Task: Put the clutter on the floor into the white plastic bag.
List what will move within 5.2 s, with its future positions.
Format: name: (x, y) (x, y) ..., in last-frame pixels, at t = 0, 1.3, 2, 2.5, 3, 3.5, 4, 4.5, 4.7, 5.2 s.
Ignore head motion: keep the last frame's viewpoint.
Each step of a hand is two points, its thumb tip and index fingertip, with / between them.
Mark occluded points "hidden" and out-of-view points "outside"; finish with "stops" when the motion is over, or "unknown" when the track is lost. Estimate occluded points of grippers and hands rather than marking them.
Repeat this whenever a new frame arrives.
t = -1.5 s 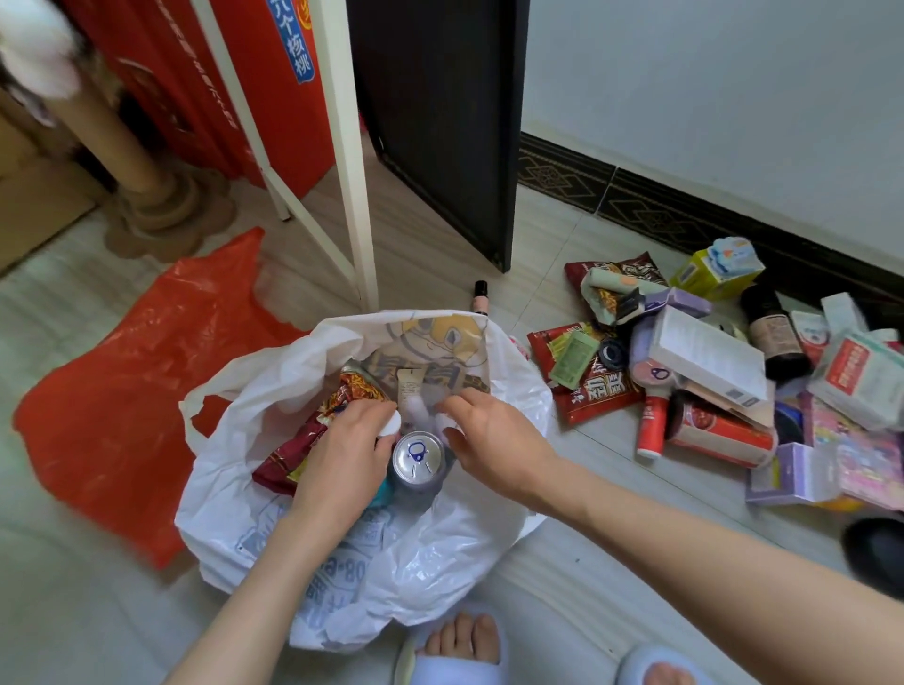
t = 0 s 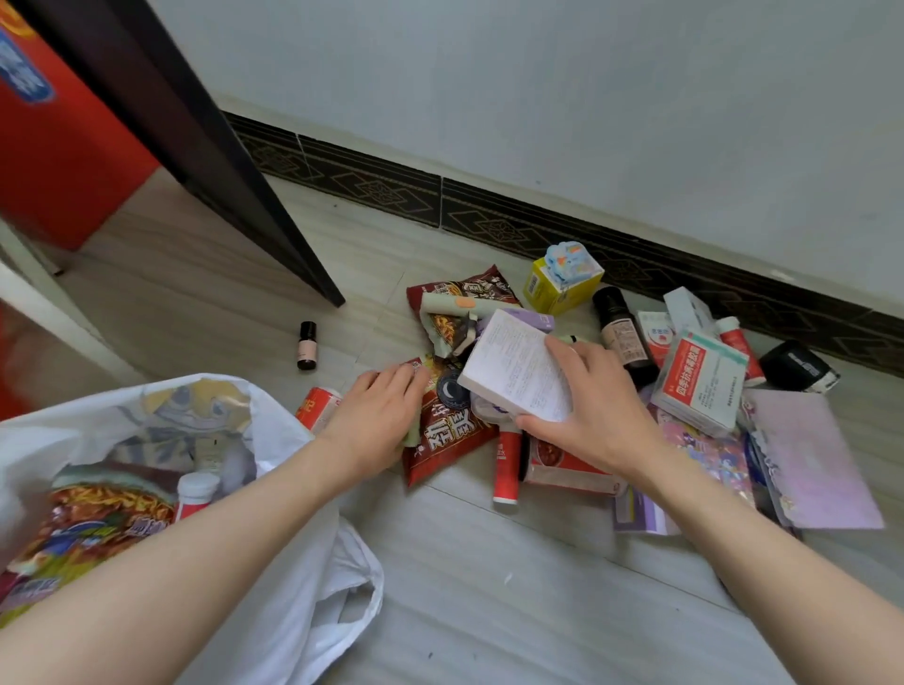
flat white box: (517, 367) (188, 504) stops
small green container: (414, 417) (148, 594) (126, 582) stops
peach cosmetic packet: (577, 423) (577, 423) (577, 423) (575, 415) (383, 558) outside outside outside (128, 644) outside
small purple and white box: (643, 511) (643, 511) (643, 511) (673, 507) (543, 554) (56, 647) outside outside stops
left hand: (414, 432)/(431, 357) (121, 606)/(114, 550) (522, 521)/(530, 454) (516, 413)/(522, 404) (334, 518)/(348, 530) outside outside outside (7, 673)/(50, 620) (352, 675)/(358, 566)
right hand: (512, 418)/(546, 335) (239, 584)/(247, 508) (673, 510)/(710, 471) (697, 505)/(692, 498) (582, 539)/(584, 580) (95, 550)/(53, 636) (111, 681)/outside (129, 642)/(134, 607) (184, 640)/(183, 581) (637, 630)/(647, 531)

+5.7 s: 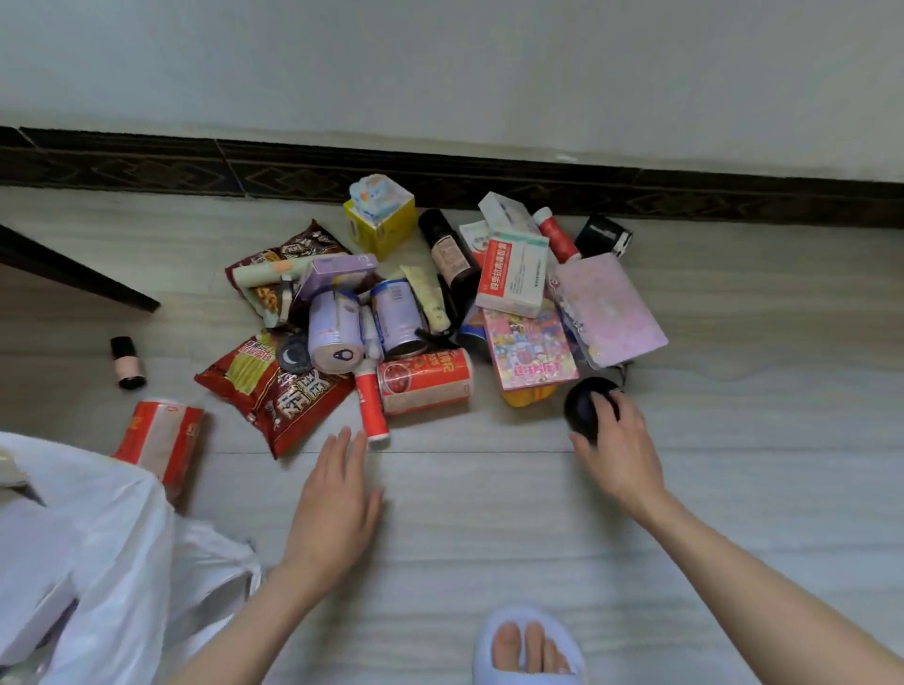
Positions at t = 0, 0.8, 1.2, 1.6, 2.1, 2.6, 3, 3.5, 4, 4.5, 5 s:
red tube with white cap: (371, 404) (358, 434) (236, 607) outside outside outside stops
round black case: (592, 407) (562, 463) (434, 587) outside outside outside stops
pink cartoon-printed box: (530, 345) (530, 345) (530, 345) (530, 345) (530, 345) (530, 345) (530, 345) (530, 345) (526, 345) (488, 386) outside
metal cuticle nippers: hidden (624, 376) (624, 376) (624, 376) (624, 376) (624, 376) (624, 376) (624, 376) (629, 374) (613, 432) (241, 670)
left hand: (379, 485)/(358, 427) (362, 468)/(343, 444) (202, 621)/(195, 585) outside outside outside (344, 600)/(317, 493) (481, 446)/(473, 389) (515, 357)/(493, 370) (457, 382)/(462, 393) outside
right hand: (575, 431)/(597, 393) (544, 481)/(570, 434) (417, 638)/(419, 543) outside outside (113, 634)/(33, 561) (525, 511)/(503, 429) (632, 425)/(641, 401) (629, 385)/(627, 399) (622, 452)/(619, 460) (306, 625)/outside

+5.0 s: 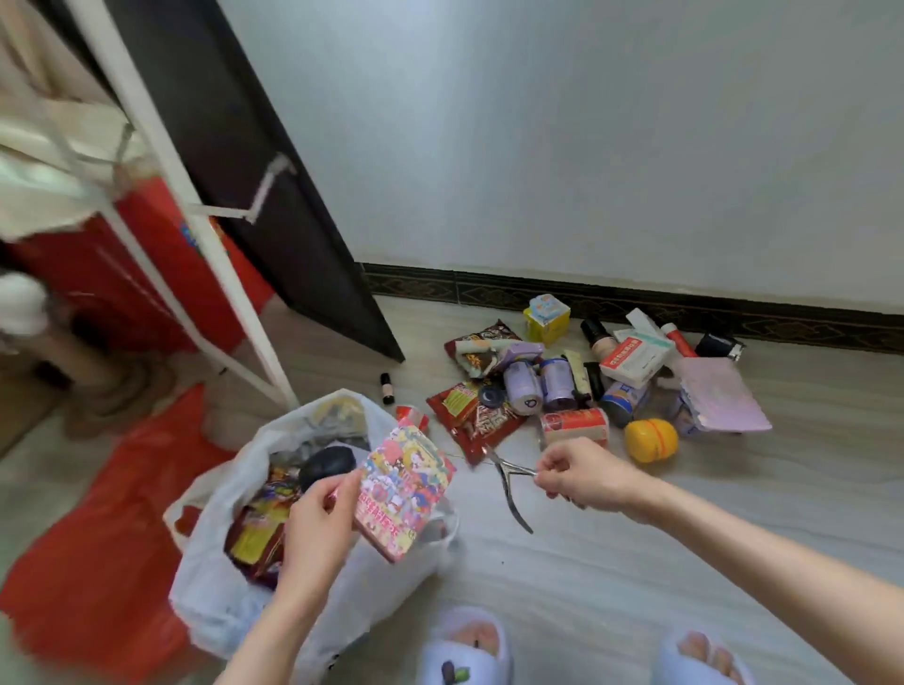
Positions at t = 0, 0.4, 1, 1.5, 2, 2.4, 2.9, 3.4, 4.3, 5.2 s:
pink cartoon-printed box: (401, 490) (214, 555) (260, 540) (294, 548) (286, 548) stops
metal cuticle nippers: (508, 480) (308, 510) (321, 515) hidden hidden hidden hidden hidden hidden hidden
red porridge can: (575, 427) (575, 427) (575, 427) (575, 427) (575, 427) (575, 427) (570, 423) (569, 428) (515, 469) (234, 552)
pink spiral notebook: (720, 394) (720, 394) (720, 394) (720, 394) (720, 394) (720, 394) (703, 382) (704, 378) (587, 413) (291, 504)
left hand: (355, 468)/(364, 478) (186, 538)/(183, 536) (255, 531)/(248, 517) (277, 497)/(297, 481) (363, 518)/(359, 471) (514, 481)/(512, 439) (547, 465)/(562, 427) (563, 445)/(574, 404) (517, 487)/(512, 442) (240, 553)/(227, 505)
right hand: (535, 473)/(540, 487) (327, 500)/(335, 515) (322, 515)/(320, 508) (330, 513)/(322, 499) (416, 506)/(411, 469) (598, 437)/(594, 404) (679, 405)/(736, 378) (681, 408)/(713, 373) (636, 438)/(606, 425) (317, 476)/(305, 466)

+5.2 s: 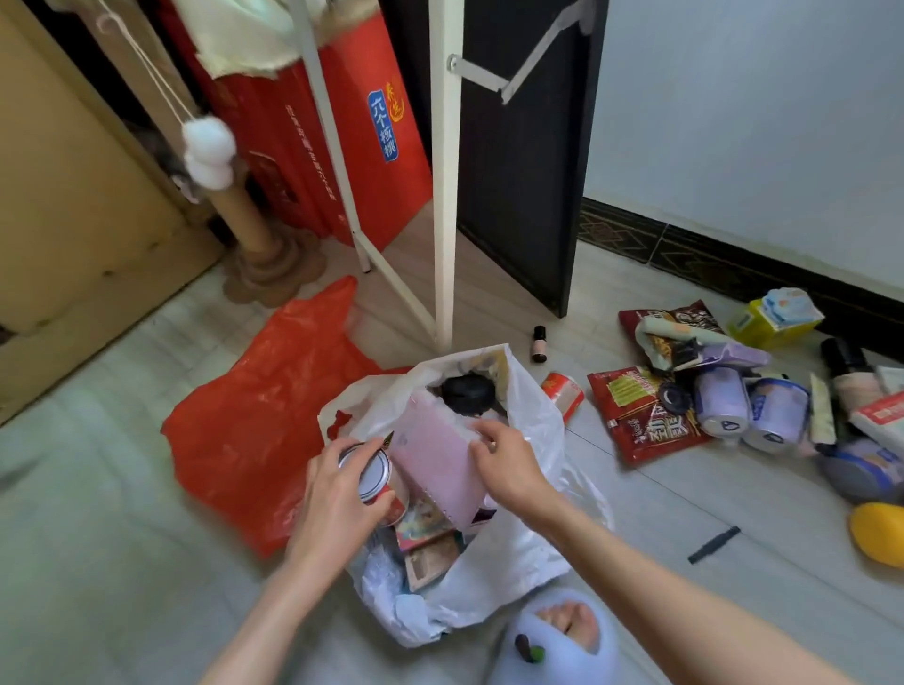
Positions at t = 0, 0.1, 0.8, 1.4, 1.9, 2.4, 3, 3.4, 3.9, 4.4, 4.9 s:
white plastic bag: (459, 497) (459, 497) (459, 497) (459, 497) (459, 497) (459, 497) (459, 497) (459, 497) (432, 489) (443, 490) (435, 486)
red porridge can: (371, 480) (370, 473) (359, 506) (333, 538) stops
pink spiral notebook: (441, 458) (433, 462) (425, 491) stops
red porridge can: (561, 397) (561, 397) (561, 397) (561, 397) (561, 397) (565, 400) (650, 407) (453, 436) (451, 442) (447, 459) (448, 451)
thin black stick: (715, 544) (715, 544) (715, 544) (715, 544) (699, 551) (683, 536) (698, 486) (541, 461) hidden hidden hidden
left hand: (384, 492)/(379, 436) (382, 484)/(375, 429) (374, 513)/(369, 467) (429, 527)/(420, 477) (612, 493)/(625, 446) (576, 411)/(574, 375) (652, 438)/(653, 353) (475, 450)/(433, 376) (469, 454)/(436, 388) (460, 434)/(417, 407) (463, 460)/(458, 426)
right hand: (479, 441)/(463, 421) (477, 460)/(460, 436) (485, 571)/(475, 538) (646, 585)/(646, 531) (734, 576)/(719, 531) (708, 527)/(708, 521) (711, 486)/(716, 477) (557, 458)/(546, 445) (516, 499)/(523, 475) (522, 467)/(538, 451) (580, 489)/(570, 473)

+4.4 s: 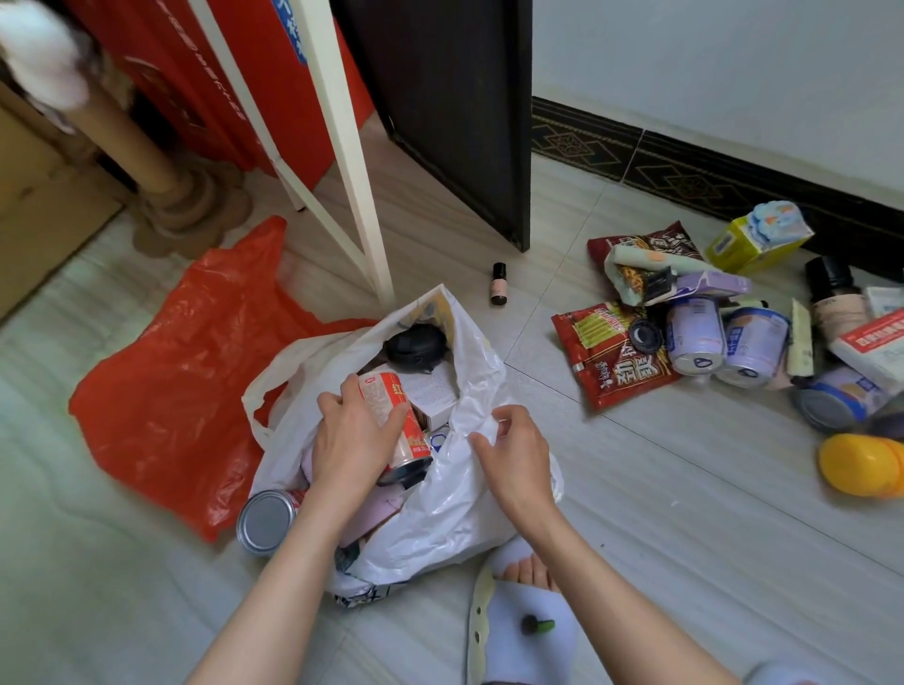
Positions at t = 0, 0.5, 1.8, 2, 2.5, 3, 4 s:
red porridge can: (394, 424) (392, 418) (379, 413) stops
small pink bottle with black cap: (499, 284) (499, 284) (539, 293) (564, 301) (478, 344) (343, 427) (433, 376)
round dark metal keychain: (644, 336) (644, 336) (632, 343) (634, 359) (651, 327) (451, 358) (449, 411)
left hand: (403, 399)/(353, 370) (404, 430)/(398, 391) (536, 297)/(540, 273) (562, 305)/(571, 277) (483, 349)/(488, 311) (336, 433)/(338, 419) (423, 389)/(431, 353)
right hand: (474, 429)/(493, 409) (537, 450)/(527, 432) (623, 338)/(641, 327) (624, 355)/(643, 335) (677, 304)/(660, 314) (470, 344)/(439, 373) (542, 424)/(538, 391)

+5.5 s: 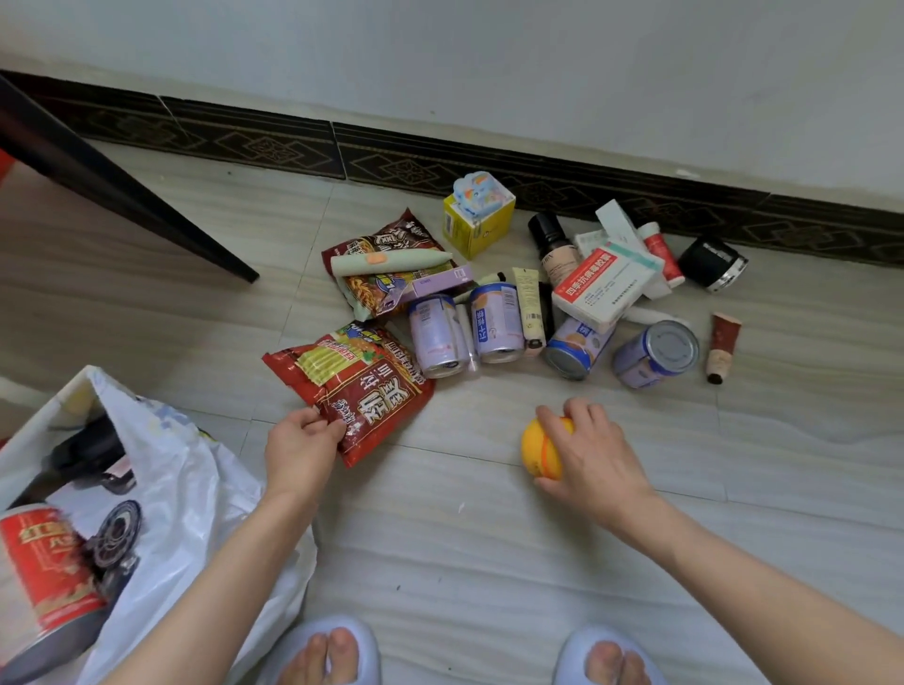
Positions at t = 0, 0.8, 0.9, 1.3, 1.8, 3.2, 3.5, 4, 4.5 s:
white plastic bag: (141, 537) (141, 537) (141, 537) (141, 537) (141, 537) (49, 603) (26, 612) (17, 625) (27, 610)
red instant noodle packet: (350, 386) (276, 443) (218, 463) outside outside (9, 512) stops
yellow egg-shaped container: (549, 448) (466, 469) (419, 471) (138, 503) (35, 549) outside outside stops
left hand: (340, 418)/(334, 407) (229, 420)/(237, 426) (115, 461)/(124, 467) outside outside outside outside outside outside
right hand: (532, 474)/(538, 405) (450, 504)/(453, 420) (397, 521)/(399, 415) (57, 597)/(59, 441) outside outside outside outside outside

